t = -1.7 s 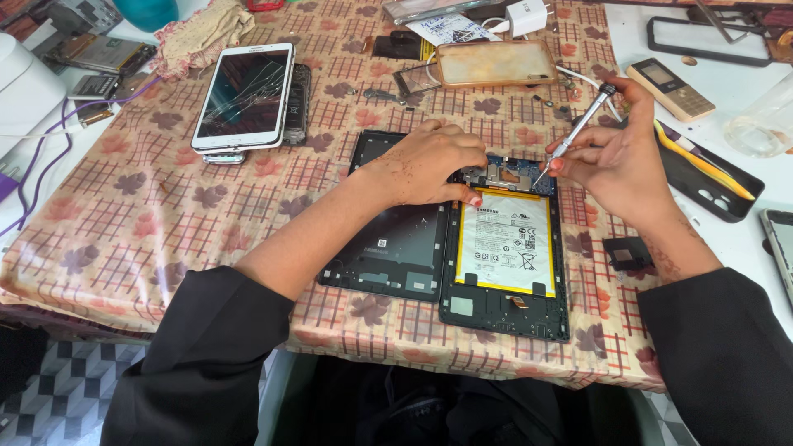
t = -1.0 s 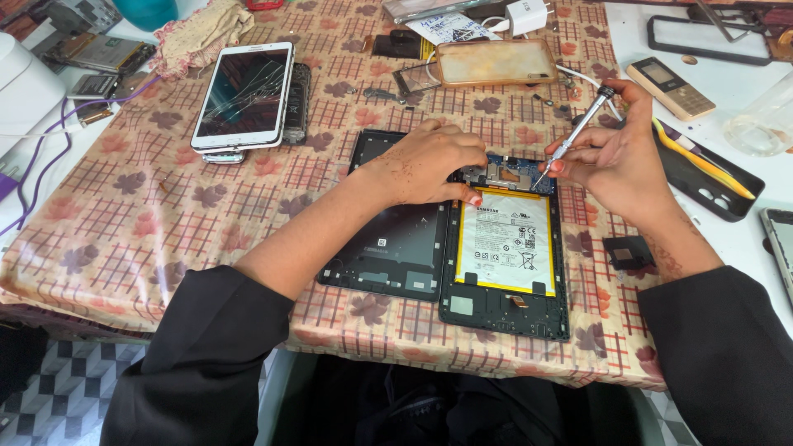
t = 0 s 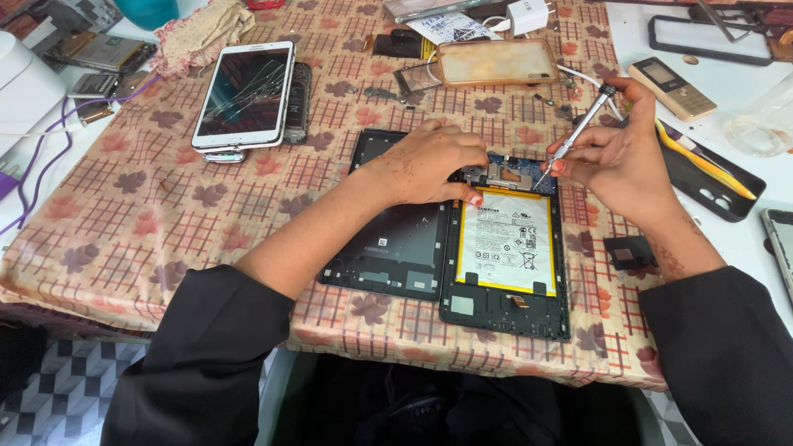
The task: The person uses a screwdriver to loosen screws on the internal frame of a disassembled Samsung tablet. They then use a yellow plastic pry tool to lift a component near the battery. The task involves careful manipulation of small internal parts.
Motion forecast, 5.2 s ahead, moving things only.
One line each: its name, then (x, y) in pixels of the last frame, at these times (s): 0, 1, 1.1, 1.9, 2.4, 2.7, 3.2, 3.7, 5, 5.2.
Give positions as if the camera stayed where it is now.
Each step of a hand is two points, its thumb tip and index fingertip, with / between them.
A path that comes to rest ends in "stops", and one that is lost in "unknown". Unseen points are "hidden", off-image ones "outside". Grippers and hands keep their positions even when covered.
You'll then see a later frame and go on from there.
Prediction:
right hand: (563, 165)/(602, 84) (554, 153)/(587, 100) (551, 157)/(592, 102) (544, 162)/(588, 98) (544, 157)/(589, 94) (546, 161)/(595, 96) (541, 164)/(598, 98) (553, 152)/(595, 96) (552, 155)/(601, 102) (553, 153)/(612, 101)

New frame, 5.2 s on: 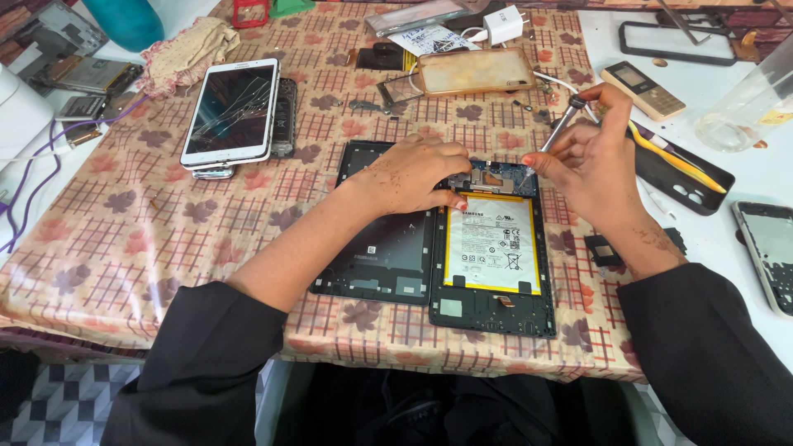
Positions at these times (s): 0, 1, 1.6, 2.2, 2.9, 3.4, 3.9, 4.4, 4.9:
silver precision screwdriver: (550, 140) (559, 139) (545, 147) (517, 168) (516, 168) (514, 168) (513, 169) (514, 167) (547, 137)
left hand: (462, 209)/(464, 175) (406, 169)/(410, 169) (472, 219)/(468, 205) (425, 189)/(420, 174) (427, 164)/(425, 153) (427, 168)/(430, 160) (461, 199)/(461, 183) (467, 221)/(472, 202) (453, 184)/(450, 176)
right hand: (532, 154)/(585, 102) (543, 143)/(601, 102) (527, 156)/(582, 103) (509, 176)/(557, 127) (507, 178)/(555, 129) (505, 181)/(551, 130) (503, 181)/(553, 130) (506, 177)/(554, 128) (536, 138)/(598, 114)

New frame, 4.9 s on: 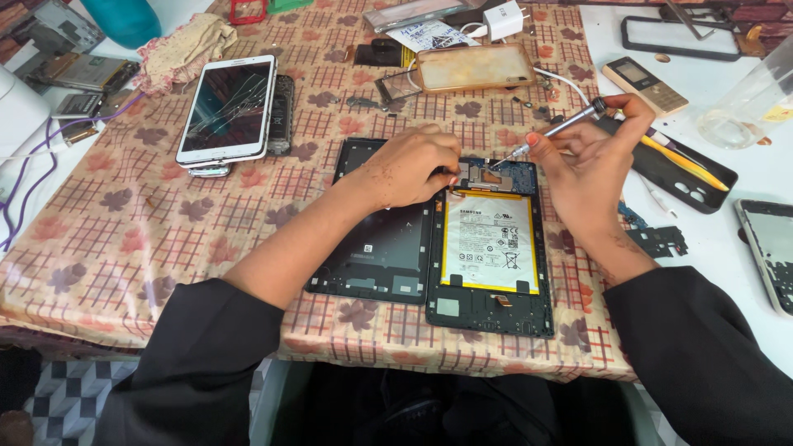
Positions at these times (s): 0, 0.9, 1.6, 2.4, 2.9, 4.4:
silver precision screwdriver: (546, 135) (537, 137) (538, 136) (537, 135) (537, 134) (528, 135)
left hand: (452, 182)/(449, 174) (451, 181)/(449, 179) (454, 181)/(474, 172) (454, 181)/(467, 178) (448, 181)/(453, 179) (446, 180)/(449, 182)
right hand: (536, 136)/(598, 112) (525, 141)/(581, 116) (525, 139)/(581, 114) (523, 139)/(578, 112) (526, 134)/(583, 107) (521, 127)/(570, 107)

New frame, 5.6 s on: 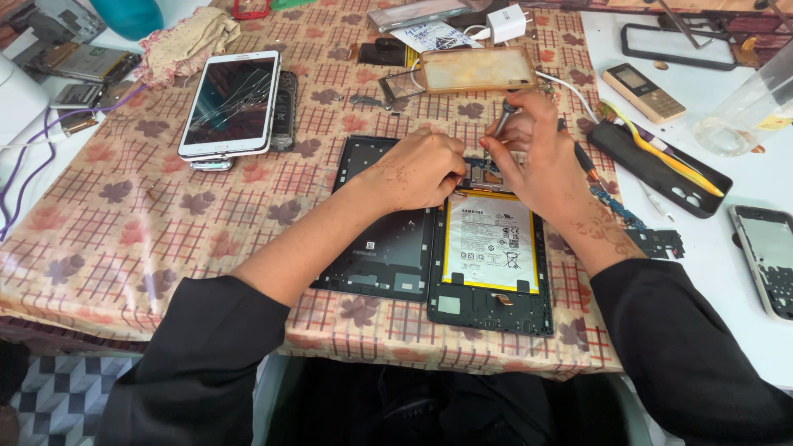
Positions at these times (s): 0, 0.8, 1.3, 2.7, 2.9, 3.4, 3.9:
silver precision screwdriver: (497, 134) (502, 133) (507, 127) (505, 118) (505, 120) (501, 123) (503, 127)
left hand: (449, 181)/(451, 181) (450, 180)/(455, 180) (448, 181)/(450, 183) (427, 169)/(455, 175) (427, 170)/(456, 173) (427, 172)/(454, 176) (445, 177)/(473, 160)
right hand: (489, 141)/(518, 97) (490, 137)/(531, 92) (494, 134)/(536, 94) (513, 116)/(533, 74) (499, 121)/(534, 77) (483, 135)/(527, 83) (487, 132)/(534, 85)

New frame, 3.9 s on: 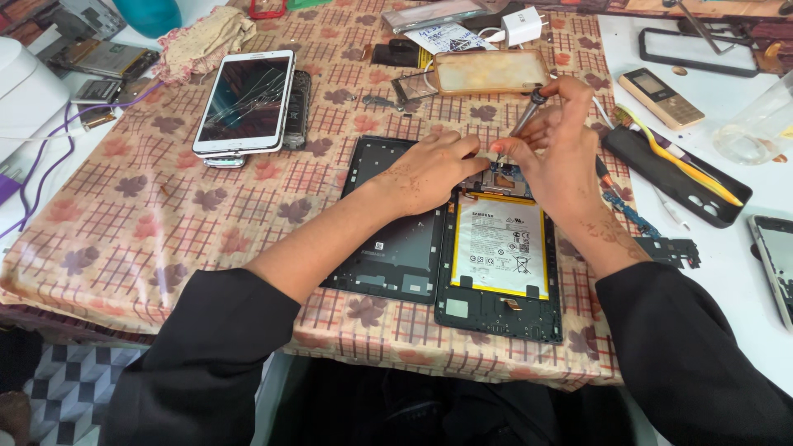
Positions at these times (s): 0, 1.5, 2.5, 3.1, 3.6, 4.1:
silver precision screwdriver: (515, 131) (532, 125) (531, 126) (525, 127) (511, 135) (544, 129)
right hand: (500, 136)/(548, 90) (523, 131)/(566, 84) (520, 128)/(567, 84) (515, 130)/(556, 87) (504, 142)/(535, 100) (532, 132)/(589, 96)

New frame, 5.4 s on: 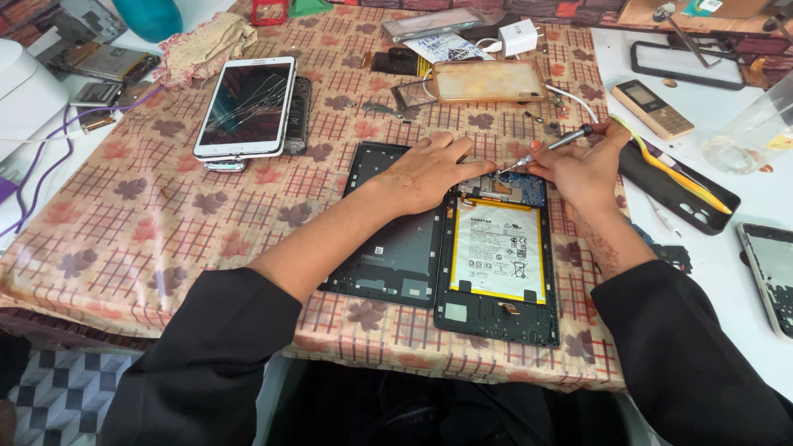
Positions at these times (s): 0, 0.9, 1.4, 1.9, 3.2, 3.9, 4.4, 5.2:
silver precision screwdriver: (543, 151) (543, 148) (541, 157) (540, 152) (542, 141) (541, 126) (539, 127) (526, 133)
left hand: (451, 178)/(494, 168) (451, 180)/(492, 169) (454, 177)/(497, 168) (452, 178)/(496, 169) (454, 181)/(494, 172) (467, 176)/(492, 175) (462, 173)/(490, 172) (461, 179)/(477, 181)
right hand: (538, 147)/(587, 127) (536, 145)/(586, 127) (542, 153)/(588, 134) (540, 152)/(583, 127) (538, 140)/(582, 108) (531, 126)/(585, 91) (533, 127)/(584, 92) (514, 138)/(561, 95)

